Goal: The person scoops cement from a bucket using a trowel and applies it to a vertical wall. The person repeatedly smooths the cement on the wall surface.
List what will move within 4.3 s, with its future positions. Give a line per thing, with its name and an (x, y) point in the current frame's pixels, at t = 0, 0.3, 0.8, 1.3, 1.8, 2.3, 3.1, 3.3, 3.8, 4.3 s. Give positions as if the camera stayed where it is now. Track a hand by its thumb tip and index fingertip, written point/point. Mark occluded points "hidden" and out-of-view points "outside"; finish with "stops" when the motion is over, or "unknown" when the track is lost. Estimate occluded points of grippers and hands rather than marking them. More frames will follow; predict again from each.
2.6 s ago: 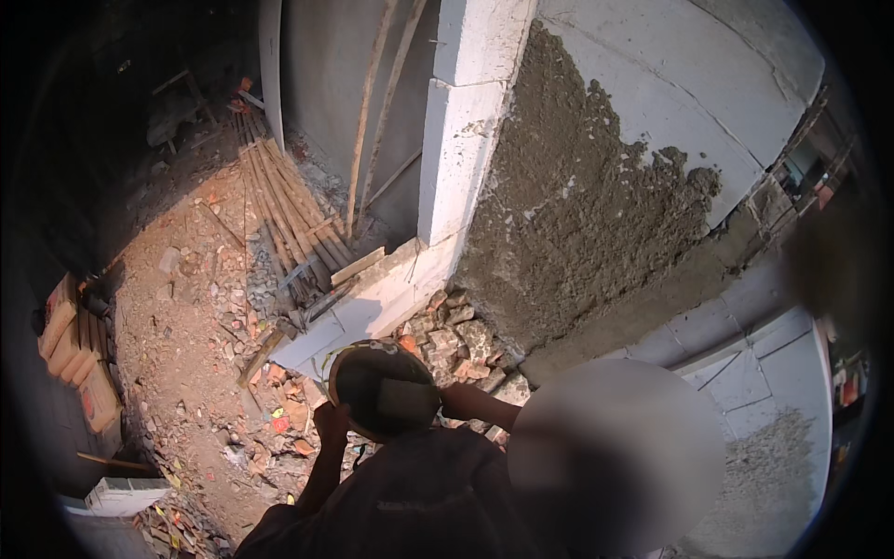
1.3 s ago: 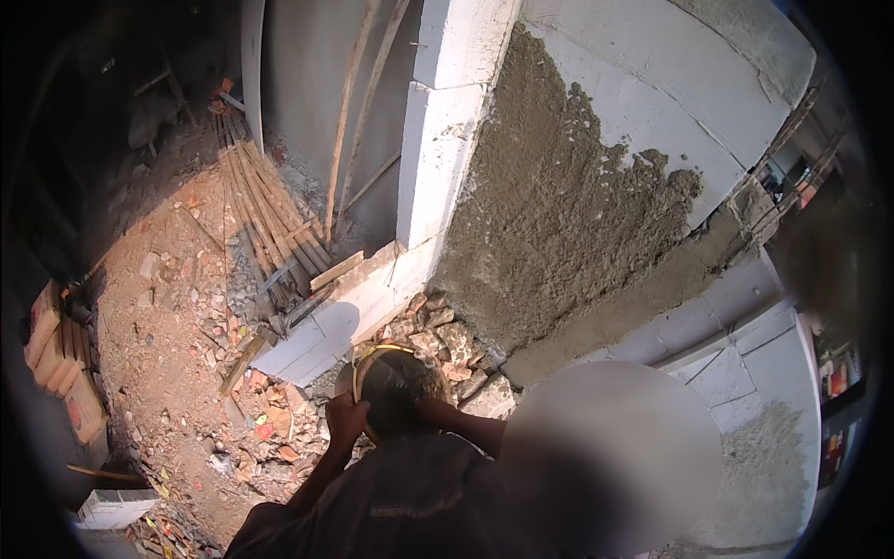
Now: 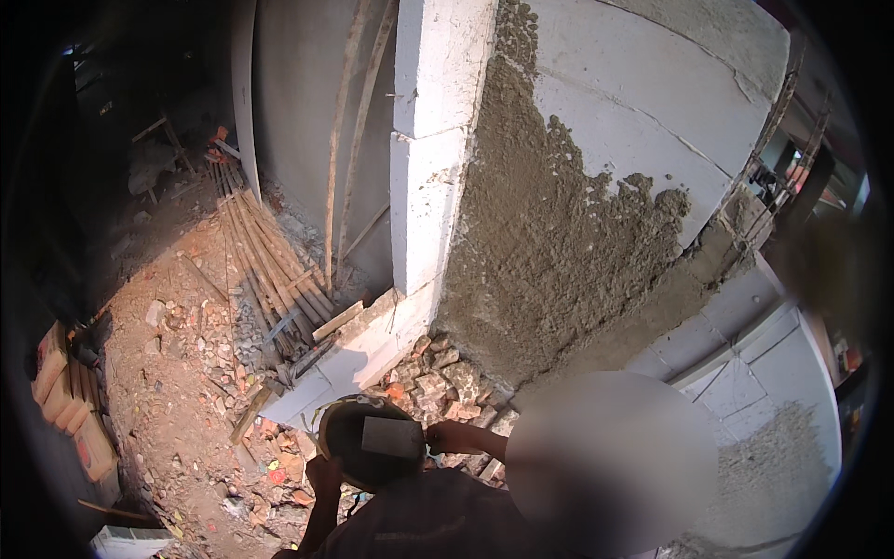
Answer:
cement bucket with yellow handle: (370, 443) (397, 434) (414, 435) (388, 433) (380, 436) (394, 431) (432, 431) (435, 431) (389, 424) (375, 425)
trowel with wooden handle: (398, 439) (396, 439) (406, 443) (424, 435) (511, 109) (418, 442) (420, 439) (422, 440) (427, 421) (573, 151)
left hand: (338, 459)/(332, 465) (364, 444)/(356, 445) (379, 441)/(371, 441) (351, 444)/(348, 446) (342, 448)/(335, 456) (355, 444)/(351, 447) (398, 427)/(391, 427) (392, 427)/(386, 422) (343, 434)/(341, 439) (335, 439)/(330, 447)
right hand: (432, 449)/(429, 440) (418, 451)/(421, 451) (422, 463)/(426, 458) (455, 448)/(454, 437) (505, 175)/(499, 176) (441, 453)/(440, 445) (427, 453)/(429, 446) (427, 462)/(429, 449) (451, 438)/(453, 427) (537, 211)/(529, 212)

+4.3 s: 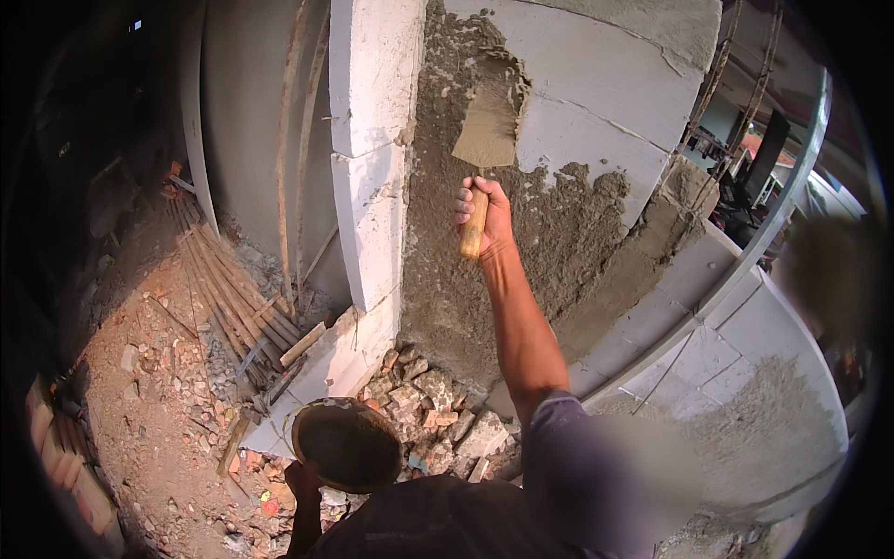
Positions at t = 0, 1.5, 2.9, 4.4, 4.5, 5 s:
cement bucket with yellow handle: (346, 444) (374, 437) (369, 442) (357, 443) (352, 447) (360, 440)
trowel with wooden handle: (486, 148) (375, 442) (386, 442) (364, 412) (353, 407) (424, 376)
left hand: (310, 464)/(308, 473) (336, 456)/(334, 460) (333, 455)/(328, 460) (318, 456)/(319, 461) (314, 460)/(315, 466) (317, 454)/(317, 459)
right hand: (458, 211)/(451, 213) (410, 469)/(408, 461) (414, 458)/(413, 452) (415, 421)/(409, 410) (415, 410)/(405, 397) (437, 395)/(430, 398)

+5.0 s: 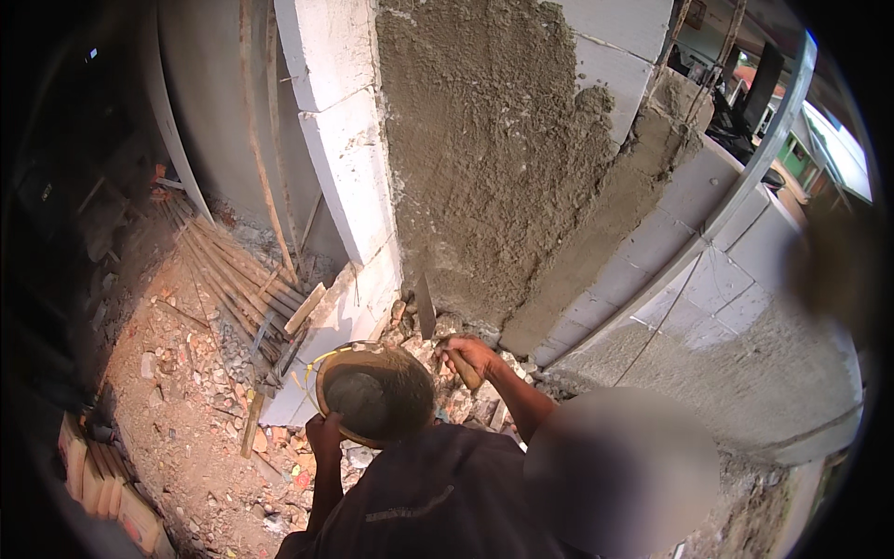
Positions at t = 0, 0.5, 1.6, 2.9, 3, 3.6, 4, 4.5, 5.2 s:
cement bucket with yellow handle: (374, 395) (417, 384) (393, 387) (370, 386) (371, 384) (431, 379) (423, 380) (402, 385) (367, 380)
trowel with wooden handle: (430, 321) (421, 389) (392, 409) (503, 233) (487, 261) (438, 374) (444, 395) (422, 391) (388, 384)
left hand: (334, 416)/(335, 421) (383, 394)/(376, 400) (364, 401)/(359, 407) (332, 407)/(333, 413) (334, 406)/(336, 413) (399, 388)/(390, 393) (399, 395)/(390, 400) (408, 397)/(400, 396) (335, 400)/(335, 405)
right hand: (445, 340)/(439, 344) (430, 409)/(433, 403) (418, 424)/(412, 423) (505, 265)/(493, 263) (496, 294)/(485, 293) (448, 406)/(451, 400) (454, 411)/(455, 402) (453, 418)/(448, 409) (424, 411)/(417, 398)

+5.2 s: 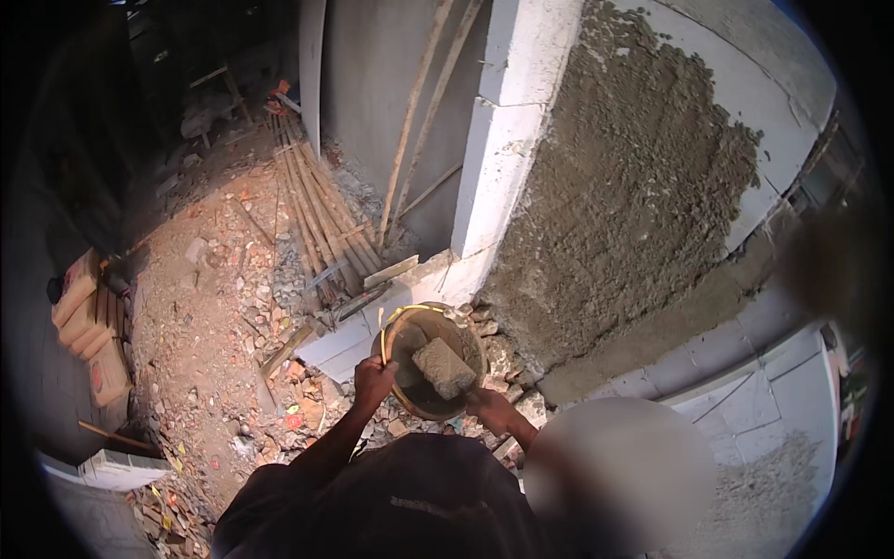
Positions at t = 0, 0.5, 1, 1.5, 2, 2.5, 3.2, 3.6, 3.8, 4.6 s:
cement bucket with yellow handle: (433, 361) (410, 385) (432, 365) (486, 364) (507, 381) (502, 386) (500, 361) (448, 368) (423, 376) (454, 374)
trowel with wooden handle: (448, 373) (483, 337) (618, 332) (518, 361) (506, 390) (483, 399) (507, 374) (719, 366) (721, 410) (692, 322)
left hand: (395, 364)/(390, 369) (371, 378)/(365, 386) (392, 363)/(387, 369) (449, 354)/(445, 357) (477, 368)/(464, 370) (487, 384)/(471, 383) (457, 342)/(454, 348) (413, 354)/(408, 361) (392, 360)/(385, 369) (419, 362)/(413, 370)
right hand: (470, 412)/(467, 397) (535, 382)/(523, 359) (603, 364)/(598, 351) (510, 399)/(523, 387) (502, 411)/(505, 406) (484, 428)/(487, 426) (518, 412)/(500, 403) (652, 370)/(675, 361) (700, 341)/(723, 352) (664, 352)/(671, 352)

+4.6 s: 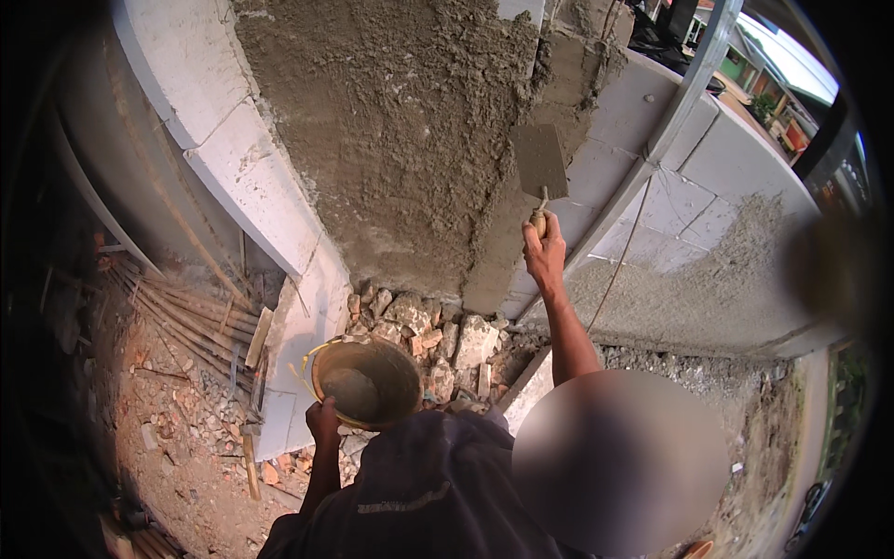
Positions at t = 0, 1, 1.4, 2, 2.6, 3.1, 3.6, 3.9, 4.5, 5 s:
cement bucket with yellow handle: (366, 382) (366, 385) (370, 385) (384, 359) (381, 354) (381, 353) (387, 330) (375, 326) (339, 408) (326, 424)
trowel with wooden handle: (541, 173) (557, 143) (595, 133) (416, 331) (384, 376) (402, 329) (404, 383) (386, 343) (593, 210) (556, 132)
left hand: (330, 398)/(333, 406) (331, 400)/(334, 412) (334, 401)/(336, 411) (343, 370)/(344, 378) (347, 365)/(343, 374) (353, 364)/(347, 371) (371, 355)/(361, 357) (328, 349)/(333, 358) (305, 419)/(306, 426) (294, 438)/(300, 446)
right hand: (530, 224)/(540, 216) (562, 186)/(571, 184) (582, 173)/(592, 175) (456, 357)/(456, 342) (410, 381)/(399, 368) (415, 364)/(414, 347) (398, 369)/(386, 375) (411, 366)/(392, 367) (535, 264)/(543, 234) (527, 194)/(545, 185)

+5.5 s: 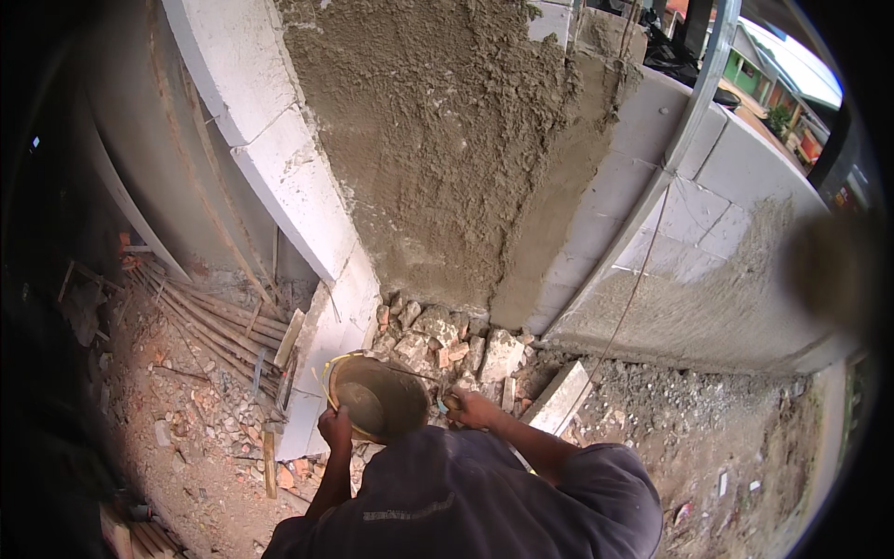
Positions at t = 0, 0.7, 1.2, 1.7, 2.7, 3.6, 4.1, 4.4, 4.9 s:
cement bucket with yellow handle: (379, 398) (419, 368) (423, 357) (403, 341) (359, 496) (349, 374) (346, 373) (334, 390) (352, 473)
trowel with wooden handle: (419, 376) (425, 374) (438, 375) (408, 351) (406, 291) (398, 362) (380, 411) (351, 380) (343, 393)
left hand: (344, 407)/(341, 416) (395, 371)/(388, 376) (416, 365)/(405, 371) (359, 366)/(363, 373) (337, 497)/(343, 500) (329, 378)/(335, 392) (314, 400)/(324, 399) (291, 424)/(305, 417) (312, 490)/(327, 489)
right hand: (448, 411)/(450, 389) (441, 394)/(436, 377) (442, 404)/(434, 387) (449, 369)/(424, 374) (440, 309)/(431, 308) (421, 367)/(416, 356) (369, 411)/(372, 413) (397, 404)/(393, 393) (416, 346)/(388, 338)

